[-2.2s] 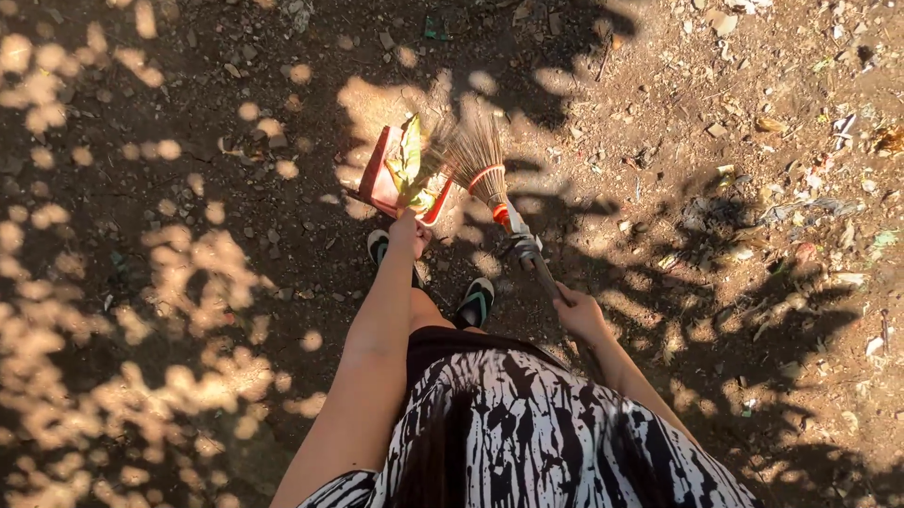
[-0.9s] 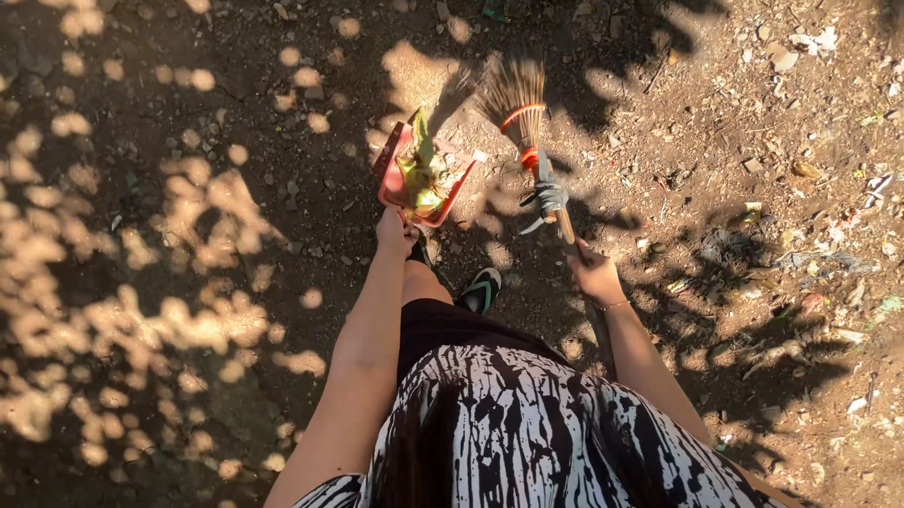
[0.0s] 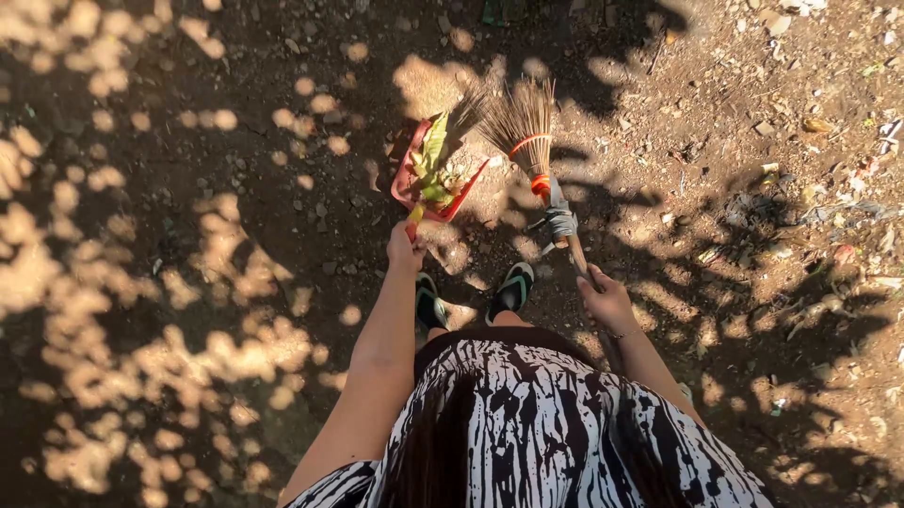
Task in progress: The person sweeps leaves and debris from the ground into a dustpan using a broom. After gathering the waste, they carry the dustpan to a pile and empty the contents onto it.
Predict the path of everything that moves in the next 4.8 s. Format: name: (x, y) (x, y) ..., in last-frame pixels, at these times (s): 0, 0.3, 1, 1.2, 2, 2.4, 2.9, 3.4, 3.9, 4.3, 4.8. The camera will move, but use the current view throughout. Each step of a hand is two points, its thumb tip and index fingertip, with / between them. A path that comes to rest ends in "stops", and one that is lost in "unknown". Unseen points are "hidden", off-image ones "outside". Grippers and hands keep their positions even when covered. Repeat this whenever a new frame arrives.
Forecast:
red dustpan with yellow handle: (434, 176) (425, 156) (404, 77) (412, 47) outside outside outside outside outside outside outside
stick broom with orange bands: (555, 212) (547, 202) (507, 124) (508, 68) outside outside outside outside outside outside outside
bunch of long green leaves and debris: (434, 164) (425, 142) (399, 67) (407, 39) outside outside outside outside outside outside outside
left hand: (408, 220)/(411, 222) (374, 235)/(383, 230) (356, 152)/(366, 153) (363, 106)/(369, 113) outside outside outside outside outside outside outside
right hand: (578, 279)/(589, 265) (559, 276)/(562, 284) (519, 209)/(523, 222) (525, 149)/(528, 162) outside outside outside outside outside outside outside

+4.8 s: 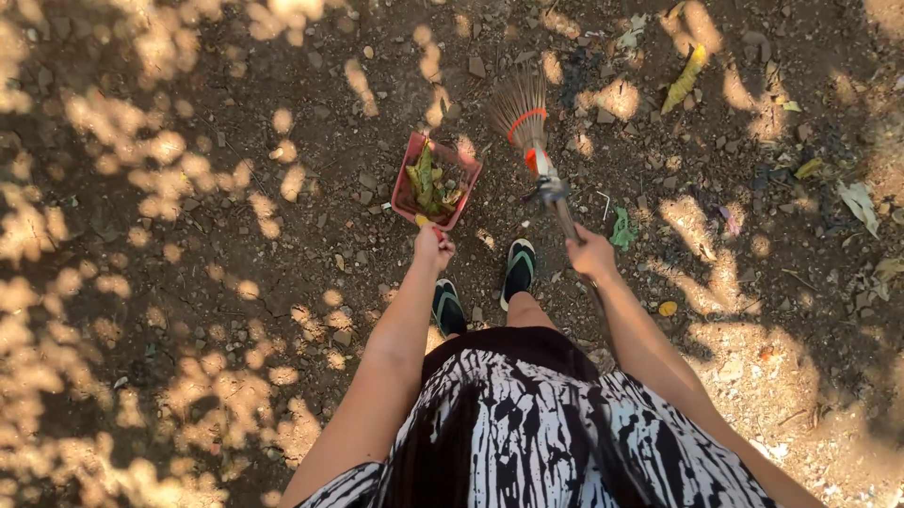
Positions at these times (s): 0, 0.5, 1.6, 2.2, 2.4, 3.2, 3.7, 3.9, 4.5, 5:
red dustpan with yellow handle: (435, 183) (426, 200) outside outside outside outside outside outside outside outside
stick broom with orange bands: (549, 185) (518, 263) (580, 3) outside outside outside outside outside outside outside
bunch of long green leaves and debris: (428, 181) (419, 197) outside outside outside outside outside outside outside outside
left hand: (431, 219)/(436, 226) (417, 223)/(420, 235) (424, 79)/(426, 86) outside outside outside outside outside outside outside
right hand: (566, 240)/(575, 221) (554, 322)/(558, 303) (600, 86)/(604, 104) outside outside outside outside outside outside outside

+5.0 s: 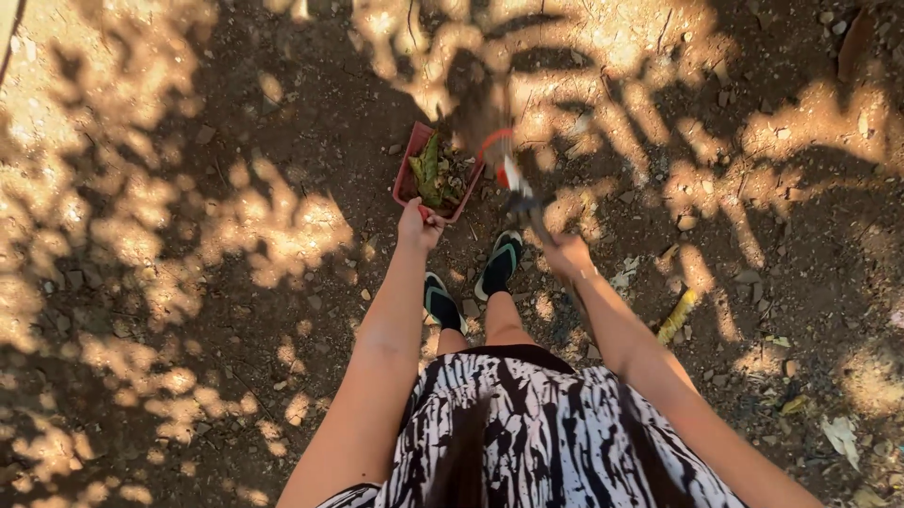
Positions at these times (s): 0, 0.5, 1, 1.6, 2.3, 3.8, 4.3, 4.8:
red dustpan with yellow handle: (438, 175) (424, 168) (375, 86) outside outside outside outside outside
stick broom with orange bands: (521, 198) (540, 242) (531, 151) outside outside outside outside outside
bunch of long green leaves and debris: (431, 172) (418, 170) (369, 90) outside outside outside outside outside
left hand: (416, 195)/(419, 210) (409, 220)/(413, 224) (379, 171)/(389, 181) outside outside outside outside outside
right hand: (547, 241)/(542, 231) (560, 319)/(573, 292) (546, 243)/(549, 249) outside/(522, 16) outside outside outside outside

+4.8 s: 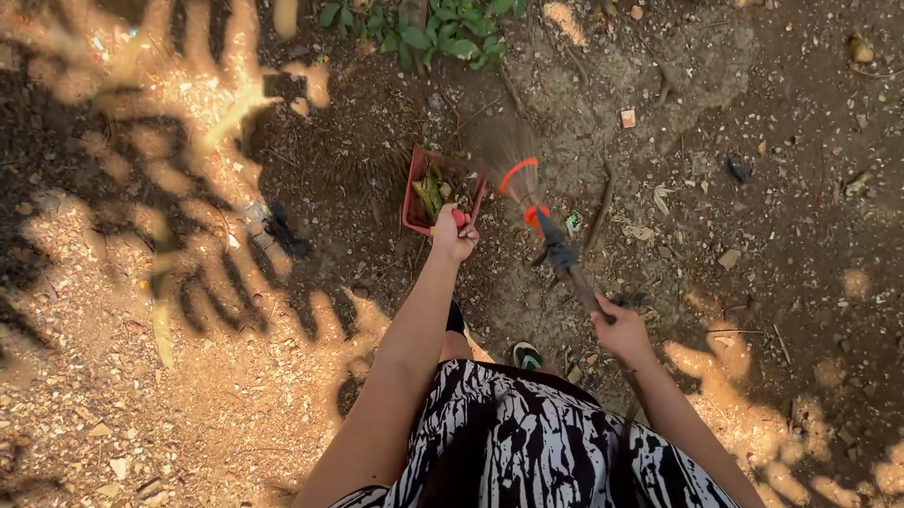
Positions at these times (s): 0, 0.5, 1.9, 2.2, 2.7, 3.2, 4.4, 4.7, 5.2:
red dustpan with yellow handle: (442, 195) (443, 200) (436, 199) (452, 193) (518, 113) (571, 34) outside outside outside
stick broom with orange bands: (557, 246) (535, 263) (541, 284) (568, 241) (635, 133) outside outside outside outside
bunch of long green leaves and debris: (432, 193) (435, 201) (429, 200) (443, 190) (508, 107) (560, 29) outside outside outside
small round green leaf: (447, 152) (441, 169) (430, 167) (440, 158) (490, 100) (519, 73) hidden hidden hidden
left hand: (452, 204)/(460, 216) (443, 230)/(448, 238) (445, 243)/(441, 245) (432, 274)/(434, 277) (468, 200)/(464, 204) (556, 87)/(555, 96) (541, 0)/(539, 8) outside/(517, 8) outside
right hand: (590, 317)/(595, 296) (562, 324)/(568, 304) (574, 358)/(576, 336) (582, 322)/(588, 318) (637, 207)/(629, 216) outside outside outside outside

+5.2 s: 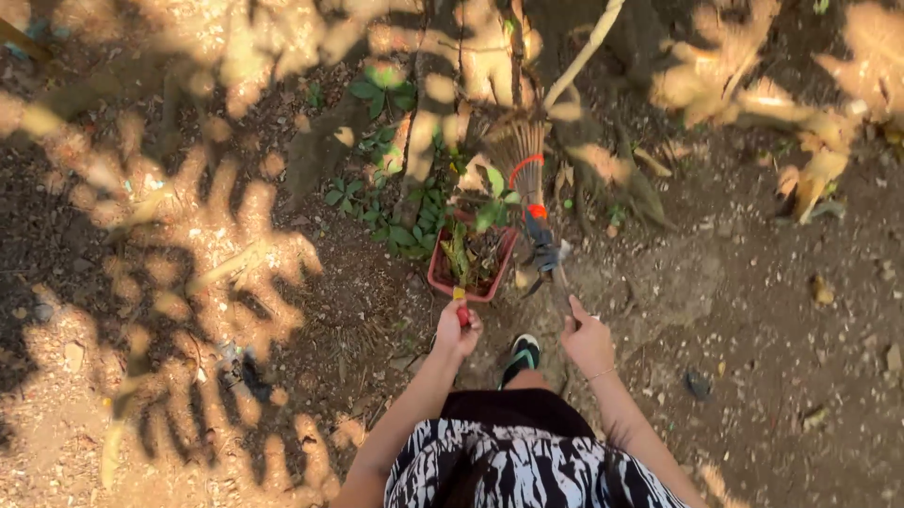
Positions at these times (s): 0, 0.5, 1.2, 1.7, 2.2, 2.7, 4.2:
red dustpan with yellow handle: (470, 260) (490, 259) (539, 274) (542, 274) (549, 277) (551, 277) (550, 300)
stick broom with orange bands: (544, 243) (543, 217) (625, 200) (672, 255) (655, 222) (681, 231) (657, 346)
bunch of long green leaves and debris: (460, 255) (480, 257) (528, 273) (531, 271) (540, 274) (542, 275) (541, 298)
long yellow leaf: (503, 135) (503, 135) (503, 135) (503, 135) (589, 135) (621, 130) (599, 203)
left hand: (463, 291)/(467, 300) (493, 304)/(494, 310) (539, 314)/(543, 324) (552, 314)/(552, 320) (551, 313)/(554, 314) (560, 312)/(561, 319) (563, 325)/(566, 335)
right hand: (572, 311)/(572, 289) (567, 262)/(565, 243) (644, 255)/(647, 242) (686, 319)/(691, 303) (673, 274)/(677, 262) (696, 293)/(702, 277) (703, 422)/(704, 404)

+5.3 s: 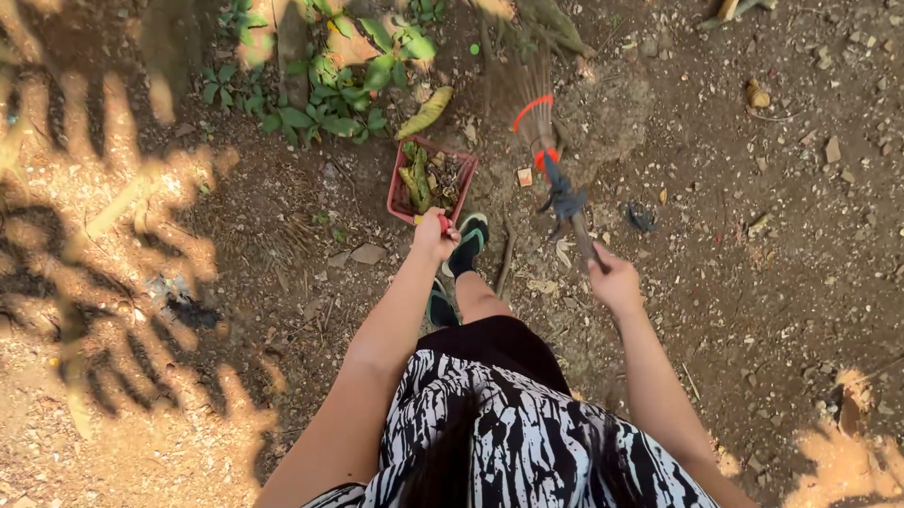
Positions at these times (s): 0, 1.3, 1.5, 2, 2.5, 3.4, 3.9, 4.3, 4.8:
red dustpan with yellow handle: (431, 183) (448, 204) (453, 213) (470, 260) (479, 274) (490, 289) (478, 384) (449, 428) (441, 428)
stick broom with orange bands: (562, 195) (554, 222) (593, 228) (571, 279) (568, 226) (577, 283) (582, 381) (480, 371) (525, 399)
bunch of long green leaves and debris: (420, 179) (438, 205) (444, 217) (460, 264) (470, 280) (485, 292) (474, 390) (445, 437) (438, 435)
small round green leaf: (411, 150) (430, 180) (435, 194) (453, 244) (455, 261) hidden hidden (419, 430) (415, 439)
long yellow leaf: (425, 111) (366, 275) (366, 275) (366, 275) (366, 275) (366, 275) (366, 275) (393, 409) (400, 437)
dry tan leaf: hidden (432, 156) (436, 181) (450, 231) (452, 242) (474, 297) (458, 404) (423, 448) (424, 456)
left hand: (442, 209)/(443, 218) (466, 237)/(470, 243) (469, 250)/(473, 253) (474, 287)/(481, 294) (490, 296)/(500, 303) (505, 326)/(502, 323) (500, 428)/(498, 423) (468, 445)/(468, 439) (453, 440)/(452, 432)
right hand: (590, 262)/(596, 244) (603, 264)/(598, 250) (653, 285)/(647, 266) (615, 327)/(612, 308) (606, 270)/(607, 254) (630, 310)/(621, 294) (649, 407)/(634, 387) (537, 385)/(523, 366) (588, 411)/(574, 391)

